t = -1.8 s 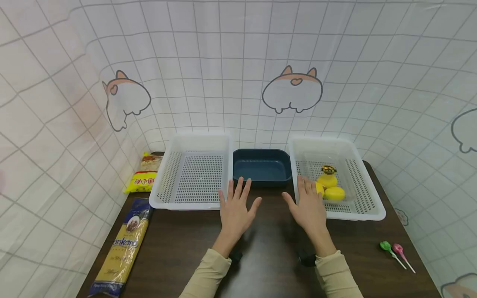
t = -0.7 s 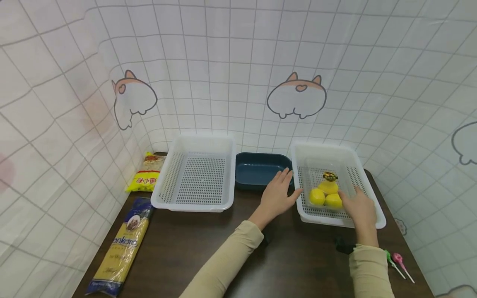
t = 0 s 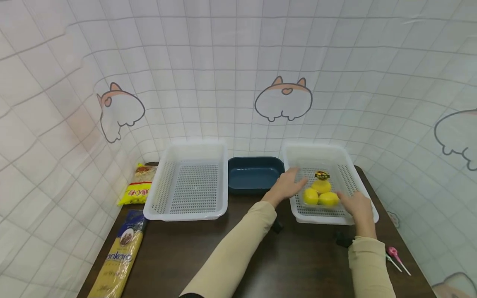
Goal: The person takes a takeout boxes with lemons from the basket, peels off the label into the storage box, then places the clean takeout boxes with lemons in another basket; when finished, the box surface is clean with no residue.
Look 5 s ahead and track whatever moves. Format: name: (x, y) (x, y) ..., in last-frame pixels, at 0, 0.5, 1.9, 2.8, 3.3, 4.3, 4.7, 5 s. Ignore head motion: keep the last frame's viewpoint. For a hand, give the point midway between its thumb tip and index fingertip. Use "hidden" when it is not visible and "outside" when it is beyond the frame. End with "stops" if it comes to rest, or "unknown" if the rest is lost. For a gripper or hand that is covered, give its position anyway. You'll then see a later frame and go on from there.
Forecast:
clear plastic takeout box with lemons: (320, 185) (320, 184) (322, 188) (324, 173) (312, 175) (269, 207) (263, 221) (260, 228)
round black and yellow sticker label: (322, 175) (322, 175) (326, 179) (328, 164) (315, 165) (271, 200) (264, 214) (262, 221)
left hand: (301, 171) (304, 173) (311, 184) (303, 173) (289, 177) (247, 214) (241, 227) (239, 232)
right hand: (341, 194) (336, 199) (341, 203) (345, 186) (333, 187) (287, 226) (281, 235) (278, 243)

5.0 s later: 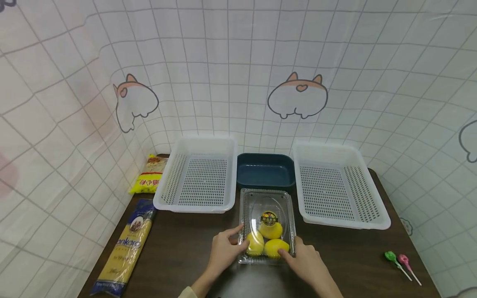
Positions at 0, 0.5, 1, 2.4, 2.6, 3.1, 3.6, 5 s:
round black and yellow sticker label: (269, 219) (268, 218) (268, 218) (267, 219) (267, 220) (268, 220) (267, 216) (268, 170)
right hand: (284, 242) (284, 243) (284, 244) (257, 212) (258, 214) (259, 215) (260, 209) (266, 164)

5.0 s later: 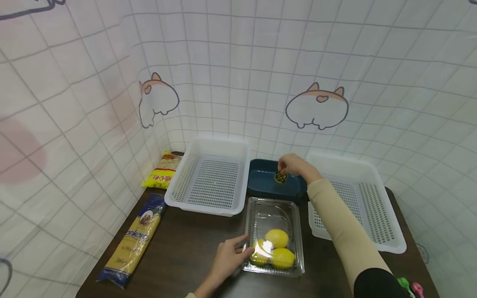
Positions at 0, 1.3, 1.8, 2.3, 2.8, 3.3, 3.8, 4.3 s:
right hand: (278, 171) (280, 177) (275, 169) (280, 179) (293, 219) (296, 243) stops

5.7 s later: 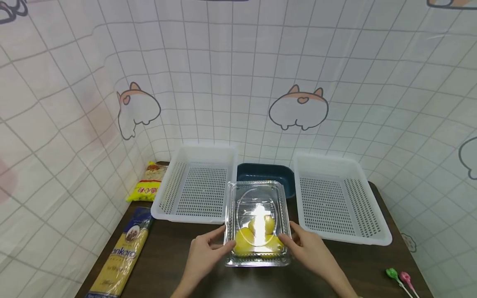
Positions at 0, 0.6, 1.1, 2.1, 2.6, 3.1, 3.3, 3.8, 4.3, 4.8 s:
clear plastic takeout box with lemons: (257, 223) (240, 199) (222, 183) (206, 176) (203, 181) stops
left hand: (231, 229) (214, 206) (196, 189) (183, 178) (181, 184) (181, 186) (181, 186) (181, 186) (182, 177) (195, 173)
right hand: (281, 224) (265, 202) (250, 190) (229, 179) (223, 180) (218, 179) (218, 180) (217, 181) (221, 179) (242, 186)

